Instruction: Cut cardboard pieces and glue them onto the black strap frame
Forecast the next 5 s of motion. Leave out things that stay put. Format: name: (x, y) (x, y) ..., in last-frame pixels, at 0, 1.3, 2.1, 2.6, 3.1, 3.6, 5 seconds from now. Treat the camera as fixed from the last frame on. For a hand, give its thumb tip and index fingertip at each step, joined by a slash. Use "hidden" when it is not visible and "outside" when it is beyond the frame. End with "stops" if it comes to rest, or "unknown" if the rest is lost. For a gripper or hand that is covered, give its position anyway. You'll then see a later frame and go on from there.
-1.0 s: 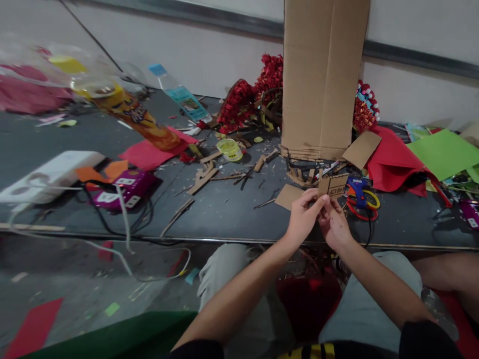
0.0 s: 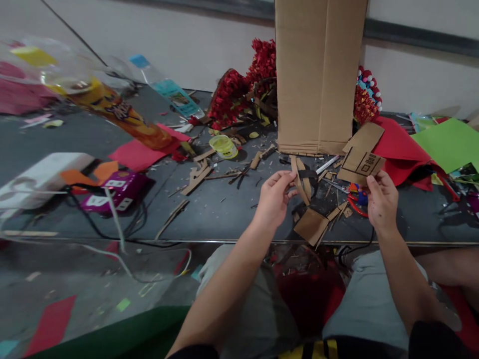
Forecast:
small cardboard piece with black print: (361, 167) (344, 179) (341, 182) (338, 183) (337, 184) (335, 185) (329, 185)
left hand: (297, 174)/(291, 177) (307, 174)/(310, 185) (308, 175)/(307, 188) (307, 177)/(307, 189) (306, 177)/(307, 189) (306, 177)/(308, 187) (302, 176)/(310, 183)
right hand: (368, 177)/(366, 175) (355, 180)/(353, 169) (354, 184)/(352, 168) (353, 188)/(349, 167) (352, 189)/(347, 168) (349, 192)/(344, 171) (342, 194)/(335, 171)

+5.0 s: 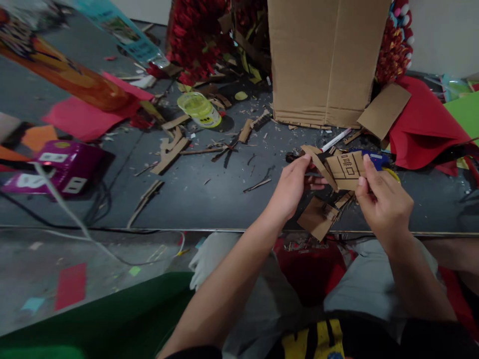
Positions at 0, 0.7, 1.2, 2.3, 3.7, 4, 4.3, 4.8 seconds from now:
left hand: (309, 155)/(318, 163) (333, 183)/(326, 167) (334, 186)/(326, 167) (270, 166)/(281, 171) (307, 166)/(310, 165) (307, 167)/(309, 166) (309, 167)/(309, 169) (310, 168)/(309, 171)
right hand: (363, 181)/(360, 150) (355, 183)/(353, 152) (351, 184)/(351, 155) (352, 182)/(354, 151) (348, 183)/(355, 148) (348, 183)/(354, 149) (349, 184)/(356, 148) (350, 184)/(352, 148)

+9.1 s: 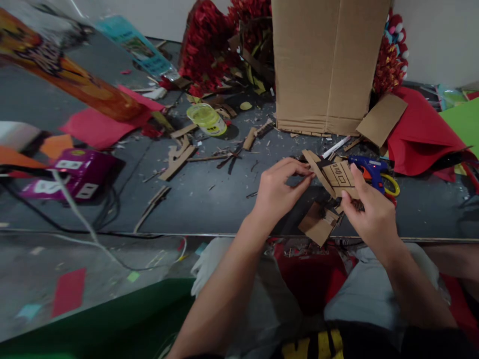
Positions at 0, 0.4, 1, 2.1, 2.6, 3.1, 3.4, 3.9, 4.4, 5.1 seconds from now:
small cardboard piece with black print: (339, 178) (338, 178) (330, 176) hidden hidden (328, 185) (336, 184) (339, 184) (337, 185) (337, 181)
black strap frame with attached cardboard pieces: (325, 194) (324, 193) (326, 180) (319, 181) (321, 176) (321, 174) (320, 180) (321, 188) stops
left hand: (310, 175)/(310, 179) (314, 171)/(307, 172) (311, 176)/(300, 175) (302, 183)/(293, 183) (306, 181)/(298, 180) (307, 180)/(298, 181) (311, 178)/(302, 175) (316, 172)/(301, 174) (316, 172)/(301, 175) (315, 170)/(302, 169)
right hand: (347, 193)/(348, 163) (346, 192)/(347, 161) (338, 200)/(331, 173) unknown

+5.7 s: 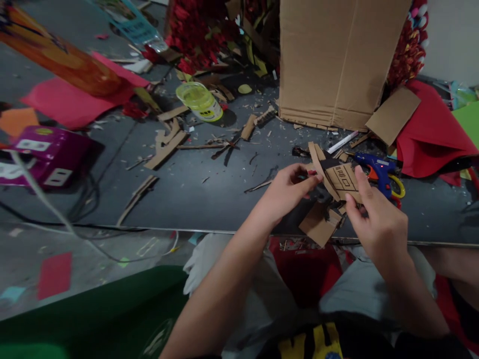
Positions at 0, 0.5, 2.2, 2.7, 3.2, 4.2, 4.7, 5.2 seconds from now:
small cardboard piece with black print: (342, 181) (343, 181) (318, 194) (323, 188) (329, 183) (341, 183) stops
black strap frame with attached cardboard pieces: (327, 189) (329, 189) (329, 173) (330, 169) (331, 166) (323, 181) stops
left hand: (327, 178)/(317, 176) (327, 188)/(327, 183) unknown
right hand: (352, 196)/(353, 166) (353, 196)/(352, 168) (318, 218)/(308, 195) unknown

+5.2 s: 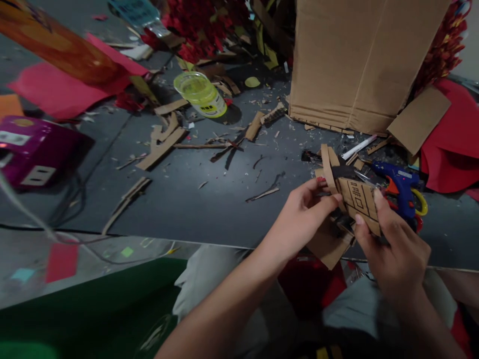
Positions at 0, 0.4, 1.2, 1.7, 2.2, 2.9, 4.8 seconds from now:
small cardboard piece with black print: (359, 202) (348, 198) (351, 199) (349, 200) (347, 206) (321, 207) (323, 225)
black strap frame with attached cardboard pieces: (339, 196) (337, 190) (339, 193) (340, 191) (346, 192) (352, 188) (365, 193)
left hand: (348, 197)/(346, 186) (369, 210)/(347, 188) (374, 217)/(348, 185) (372, 215)/(345, 188) (370, 218)/(341, 185) (319, 222)/(316, 175) (314, 264)/(320, 178)
right hand: (362, 215)/(365, 187) (356, 222)/(356, 190) (359, 219)/(353, 196) (350, 224)/(346, 209) (356, 204)/(350, 189) (369, 199)/(364, 187) (383, 210)/(386, 200)

